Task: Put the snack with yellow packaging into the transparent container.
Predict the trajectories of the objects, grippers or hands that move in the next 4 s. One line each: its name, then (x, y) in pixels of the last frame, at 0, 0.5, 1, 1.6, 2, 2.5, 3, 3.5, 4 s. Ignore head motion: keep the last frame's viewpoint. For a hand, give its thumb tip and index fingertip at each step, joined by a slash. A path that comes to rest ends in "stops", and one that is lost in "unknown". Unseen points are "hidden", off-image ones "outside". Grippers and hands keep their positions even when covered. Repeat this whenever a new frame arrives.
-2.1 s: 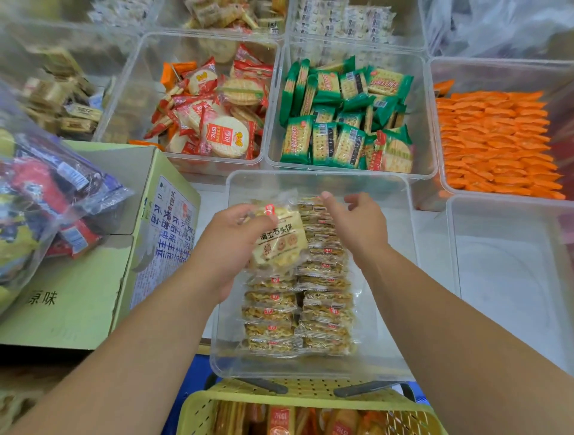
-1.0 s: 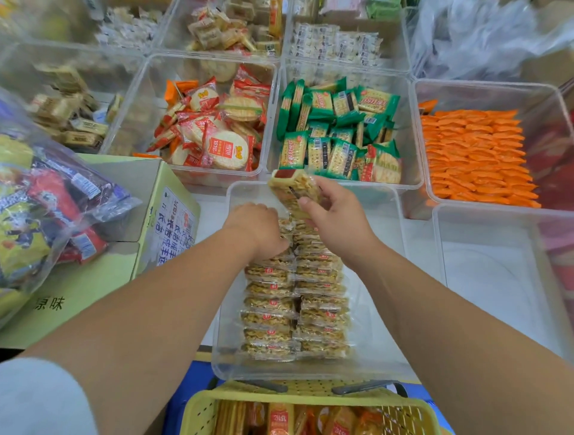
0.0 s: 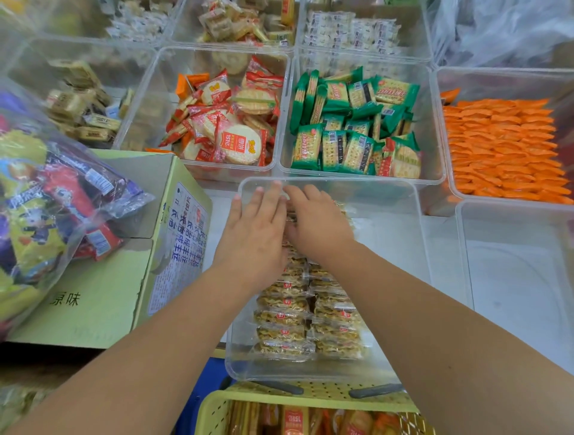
left hand: (287, 244)/(281, 191) (307, 245)/(277, 194) (307, 241)/(277, 201) (282, 295)/(229, 251) (265, 308)/(233, 259) outside outside outside outside
right hand: (285, 218)/(285, 190) (309, 236)/(327, 202) (333, 223)/(353, 195) (345, 276)/(355, 275) (343, 282)/(363, 274) outside outside outside outside

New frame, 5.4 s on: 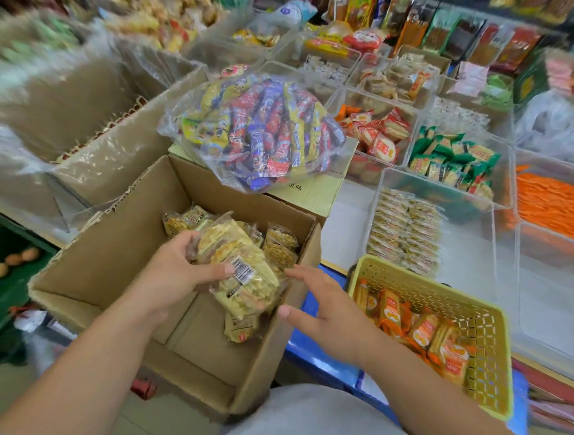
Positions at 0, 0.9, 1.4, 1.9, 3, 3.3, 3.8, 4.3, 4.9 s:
yellow cracker packet: (224, 240) (532, 373) (485, 332) (475, 300) (477, 269) (454, 280) (446, 286) (453, 284) (456, 287)
yellow cracker packet: (245, 282) (449, 329) (447, 310) (451, 289) (474, 271) (459, 271) (448, 272) (454, 266) (516, 286)
left hand: (236, 274)/(220, 244) (439, 325)/(413, 312) (456, 314)/(432, 304) (463, 314)/(449, 288) (467, 275)/(439, 265) (447, 279)/(433, 267) (443, 279)/(413, 269) (450, 273)/(420, 266) (506, 279)/(468, 281)
right hand: (278, 311)/(281, 266) (531, 387)/(560, 377) (499, 371)/(515, 339) (493, 323)/(500, 294) (497, 266)/(467, 263) (471, 280)/(459, 280) (456, 289)/(473, 295) (454, 277)/(449, 276) (518, 319)/(513, 273)

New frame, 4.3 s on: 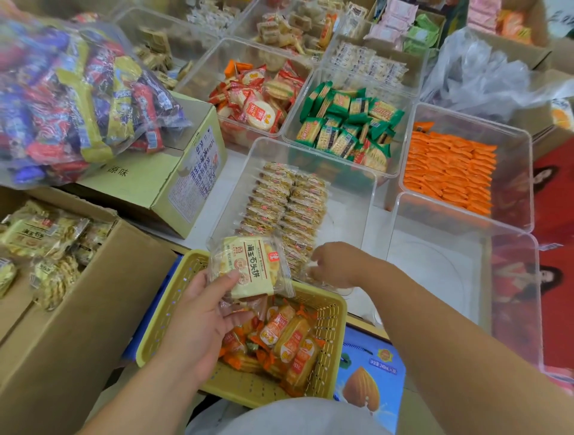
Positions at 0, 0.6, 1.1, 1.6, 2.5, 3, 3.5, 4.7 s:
yellow cracker packet: (249, 267) (304, 287) (334, 257) (320, 265) (313, 264) stops
yellow cracker packet: hidden (271, 322) (268, 280) (251, 275) (248, 270) (298, 280) (330, 245) (314, 258)
left hand: (241, 277)/(237, 263) (294, 282)/(288, 278) (247, 267)/(261, 269) (230, 266)/(244, 265) (228, 268)/(240, 263) (286, 248)/(299, 266) (266, 255)/(222, 220) (259, 258)/(219, 221)
right hand: (309, 266)/(314, 263) (321, 325)/(309, 272) (349, 269)/(341, 247) (344, 257)/(333, 260) (315, 267)/(319, 264) (316, 297)/(304, 266) (350, 240)/(332, 235) (327, 264)/(324, 268)

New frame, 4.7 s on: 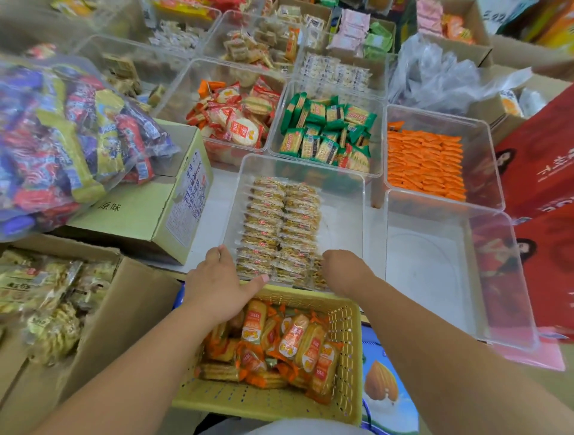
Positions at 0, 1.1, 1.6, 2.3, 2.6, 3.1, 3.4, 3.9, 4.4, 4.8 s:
yellow cracker packet: hidden (52, 409) (52, 409) (52, 409) (52, 409) hidden hidden hidden (115, 411) (296, 388)
yellow cracker packet: hidden outside (2, 346) (24, 368) (11, 374) outside outside outside outside (233, 426)
yellow cracker packet: hidden hidden hidden (63, 324) (55, 327) (72, 390) (69, 390) outside outside (194, 374)
left hand: (270, 273)/(221, 241) outside (28, 350)/(27, 303) (57, 362)/(64, 317) (43, 366)/(51, 311) (48, 434)/(72, 384) outside/(66, 401) outside outside/(51, 366) (211, 400)/(233, 357)
right hand: (332, 269)/(330, 273) outside/(3, 431) outside/(27, 409) (3, 434)/(27, 407) (9, 432)/(29, 406) (10, 431)/(36, 402) (12, 431)/(39, 401) outside/(4, 384) outside/(48, 403) outside/(282, 397)

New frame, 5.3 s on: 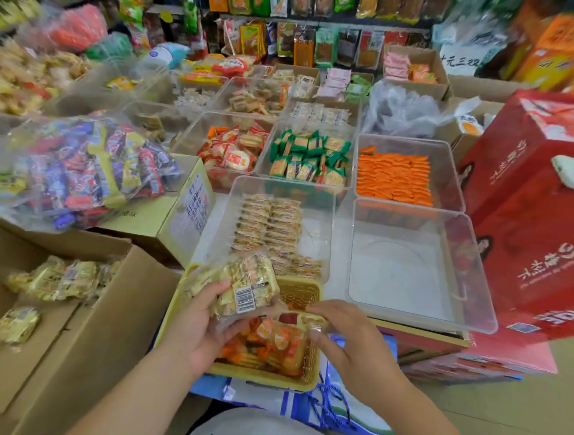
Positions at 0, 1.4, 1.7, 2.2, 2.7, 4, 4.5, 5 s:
yellow cracker packet: (303, 322) (299, 241) (299, 247) (297, 251) hidden (303, 255) stops
yellow cracker packet: (246, 285) (241, 247) (241, 247) (241, 246) (257, 245) (293, 226) (303, 236) (301, 247)
yellow cracker packet: (206, 281) (215, 240) (215, 240) (213, 239) (233, 251) (243, 244) (241, 252) (240, 248)
left hand: (230, 284)/(237, 278) (232, 243)/(228, 245) (231, 241)/(228, 246) (231, 236)/(224, 242) (237, 237)/(246, 246) (244, 235)/(248, 243) (241, 240)/(244, 250) (240, 239)/(246, 247)
right hand: (308, 332)/(301, 312) (318, 238)/(314, 243) (312, 246)/(315, 249) (304, 249)/(308, 252) (267, 262)/(262, 232) (309, 231)/(302, 216) (318, 231)/(310, 233) (315, 249)/(309, 247)

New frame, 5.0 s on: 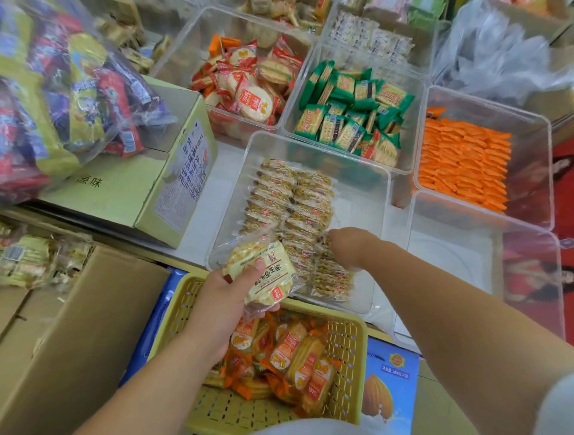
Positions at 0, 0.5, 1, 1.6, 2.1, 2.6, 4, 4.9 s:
yellow cracker packet: (261, 270) (262, 269) (316, 286) (344, 230) (334, 236) (338, 241) hidden (178, 276)
left hand: (264, 261)/(268, 263) (266, 260)/(266, 259) (308, 261)/(323, 286) (266, 267)/(217, 221) (262, 265)/(219, 222) (260, 262)/(224, 219) outside outside
right hand: (348, 251)/(338, 243) (338, 242)/(340, 246) (323, 302)/(314, 266) (364, 229)/(350, 226) (357, 238)/(352, 244) (337, 256)/(337, 245) outside/(5, 355) outside/(35, 371)

